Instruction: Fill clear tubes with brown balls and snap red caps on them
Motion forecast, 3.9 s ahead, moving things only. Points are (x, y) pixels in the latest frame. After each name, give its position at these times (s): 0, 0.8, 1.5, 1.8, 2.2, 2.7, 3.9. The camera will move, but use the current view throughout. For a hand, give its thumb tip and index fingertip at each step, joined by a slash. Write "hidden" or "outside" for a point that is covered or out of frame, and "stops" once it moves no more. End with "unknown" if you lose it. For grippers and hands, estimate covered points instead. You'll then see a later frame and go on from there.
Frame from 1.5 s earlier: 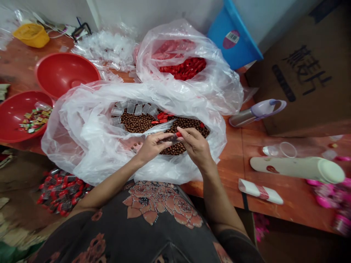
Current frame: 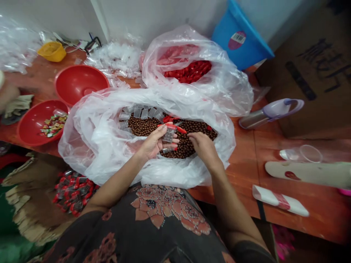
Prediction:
pair of clear tubes: (168, 136) (172, 133) (172, 131) (173, 133) (173, 135) (171, 146) (168, 154)
pair of red caps: (177, 129) (180, 125) (182, 120) (176, 123) (174, 126) (170, 137) (169, 147)
left hand: (167, 127)/(172, 125) (171, 124)/(177, 122) (171, 117)/(181, 116) (172, 118)/(185, 122) (175, 120)/(180, 125) (169, 133)/(174, 138) (162, 122)/(163, 117)
right hand: (189, 137)/(185, 135) (192, 127)/(188, 123) (196, 118)/(199, 110) (178, 130)/(178, 115) (172, 141)/(175, 121) (168, 150)/(168, 135) (201, 128)/(200, 121)

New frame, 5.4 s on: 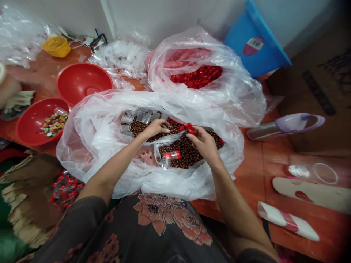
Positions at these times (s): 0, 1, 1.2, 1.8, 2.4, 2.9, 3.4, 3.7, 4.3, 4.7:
pair of clear tubes: (166, 127) (173, 144) (172, 147) (169, 156) (166, 165) (163, 158) (145, 157) (145, 157) (145, 157) hidden
pair of red caps: (188, 129) (179, 136) (174, 140) (168, 145) (166, 156) (166, 154) (152, 160) stops
pair of clear tubes: hidden hidden hidden hidden hidden hidden (150, 128) (162, 128) (166, 127) (164, 141)
pair of red caps: hidden hidden hidden hidden hidden hidden (176, 126) (178, 127) (191, 131) (185, 143)
left hand: (170, 132)/(171, 127) (175, 152)/(178, 145) (176, 154)/(179, 147) (164, 142)/(172, 150) (166, 150)/(174, 152) (155, 119)/(159, 113) (154, 131)/(153, 127) (166, 129)/(162, 126) (166, 133)/(167, 125) (164, 146)/(162, 140)
right hand: (188, 134)/(189, 128) (182, 148)/(179, 139) (183, 150)/(175, 142) (168, 162)/(173, 146) (161, 173)/(164, 154) (166, 161)/(167, 147) (187, 130)/(176, 123) (181, 132)/(171, 128) (196, 134)/(195, 130) (189, 142)/(186, 136)

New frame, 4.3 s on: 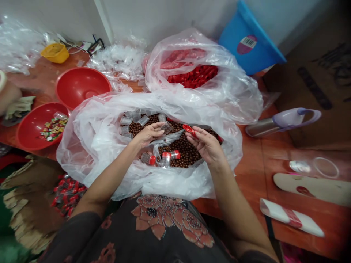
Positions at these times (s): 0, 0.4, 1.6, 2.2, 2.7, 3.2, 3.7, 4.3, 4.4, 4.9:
pair of clear tubes: (165, 127) (163, 140) (170, 154) (171, 155) (173, 157) (167, 161) (166, 164) (166, 166) (166, 166) (163, 161)
pair of red caps: (189, 130) (184, 141) (168, 143) (171, 146) (171, 147) (165, 151) (164, 155) (165, 157) (165, 158) (164, 153)
left hand: (165, 133)/(165, 125) (163, 146)/(161, 140) (173, 158)/(175, 151) (173, 161)/(175, 150) (173, 159)/(174, 151) (154, 141)/(176, 153) (157, 151)/(175, 154) (165, 152)/(170, 142) (164, 153)/(168, 142) (166, 118)/(158, 118)
right hand: (194, 133)/(193, 129) (188, 141)/(185, 136) (172, 148)/(167, 142) (177, 152)/(168, 145) (170, 161)/(170, 144) (166, 164)/(166, 146) (165, 164)/(170, 148) (164, 167)/(164, 151) (165, 168)/(162, 153) (168, 156)/(166, 144)

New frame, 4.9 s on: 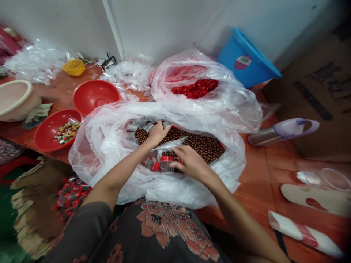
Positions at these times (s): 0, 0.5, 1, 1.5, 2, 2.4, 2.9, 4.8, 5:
pair of clear tubes: hidden (165, 134) (176, 128) (178, 133) (177, 150) (173, 155) (174, 167) stops
pair of red caps: hidden (176, 126) (198, 131) (198, 140) (185, 144) (179, 151) (174, 160) stops
left hand: (170, 125)/(163, 124) (166, 136)/(166, 134) (181, 132)/(181, 128) (177, 138)/(178, 131) (176, 155)/(177, 148) (176, 159)/(176, 151) (172, 150)/(179, 149) (164, 123)/(164, 119) (165, 129)/(166, 125)
right hand: (172, 160)/(170, 149) (181, 127)/(176, 123) (195, 130)/(194, 124) (199, 142)/(195, 141) (188, 148)/(183, 142) (179, 159)/(176, 145) (168, 171)/(169, 154) (218, 141)/(213, 134) (212, 144)/(208, 135)

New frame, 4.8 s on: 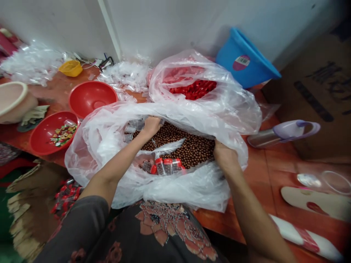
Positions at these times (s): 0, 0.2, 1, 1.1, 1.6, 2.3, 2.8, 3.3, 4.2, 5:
empty clear tube: hidden hidden (172, 160) (174, 163) (177, 162) (188, 160) stops
pair of clear tubes: hidden hidden hidden hidden hidden (161, 137) (168, 135) (163, 139) (171, 162) (172, 166)
pair of red caps: hidden (209, 143) (185, 159) (187, 162) (187, 160) (209, 157) (208, 155) (199, 155) (191, 159) (179, 165)
left hand: (162, 126)/(162, 121) (162, 131)/(164, 128) (176, 164)/(175, 161) (172, 161)/(171, 159) (175, 165)/(175, 161) (165, 136)/(163, 134) (173, 137)/(173, 132) (163, 142)/(164, 135) (173, 167)/(176, 158) (174, 169)/(177, 159)
right hand: (216, 144)/(212, 137) (210, 148)/(206, 137) (178, 160)/(178, 163) (187, 160)/(188, 162) (174, 162)/(174, 160) (205, 158)/(199, 155) (205, 156)/(201, 149) (192, 157)/(196, 147) (190, 156)/(193, 154) (171, 175)/(175, 158)

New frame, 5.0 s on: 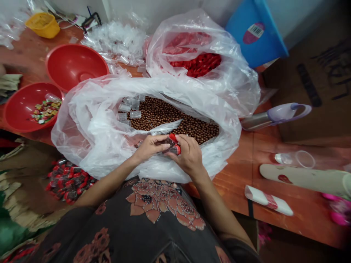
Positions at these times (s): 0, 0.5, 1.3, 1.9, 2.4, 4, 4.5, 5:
pair of clear tubes: (169, 144) (165, 151) (165, 155) (165, 149) hidden hidden hidden hidden
pair of red caps: (175, 142) (165, 143) (166, 147) (165, 141) hidden hidden hidden hidden
bunch of filled red-capped tubes: hidden hidden hidden hidden (155, 143) (63, 181) hidden hidden
bunch of filled red-capped tubes: hidden hidden hidden hidden (168, 148) (141, 147) (48, 169) hidden
left hand: (170, 146)/(174, 137) (165, 135)/(171, 132) (165, 137)/(172, 137) (166, 155)/(161, 138) (160, 147)/(160, 146) (72, 177)/(64, 177) (21, 177)/(17, 174) (93, 131)/(94, 124)
right hand: (167, 152)/(172, 136) (163, 158)/(165, 141) (157, 162)/(162, 141) (175, 157)/(170, 141) (172, 158)/(163, 135) (140, 152)/(137, 143) (53, 182)/(53, 168) (159, 128)/(152, 126)

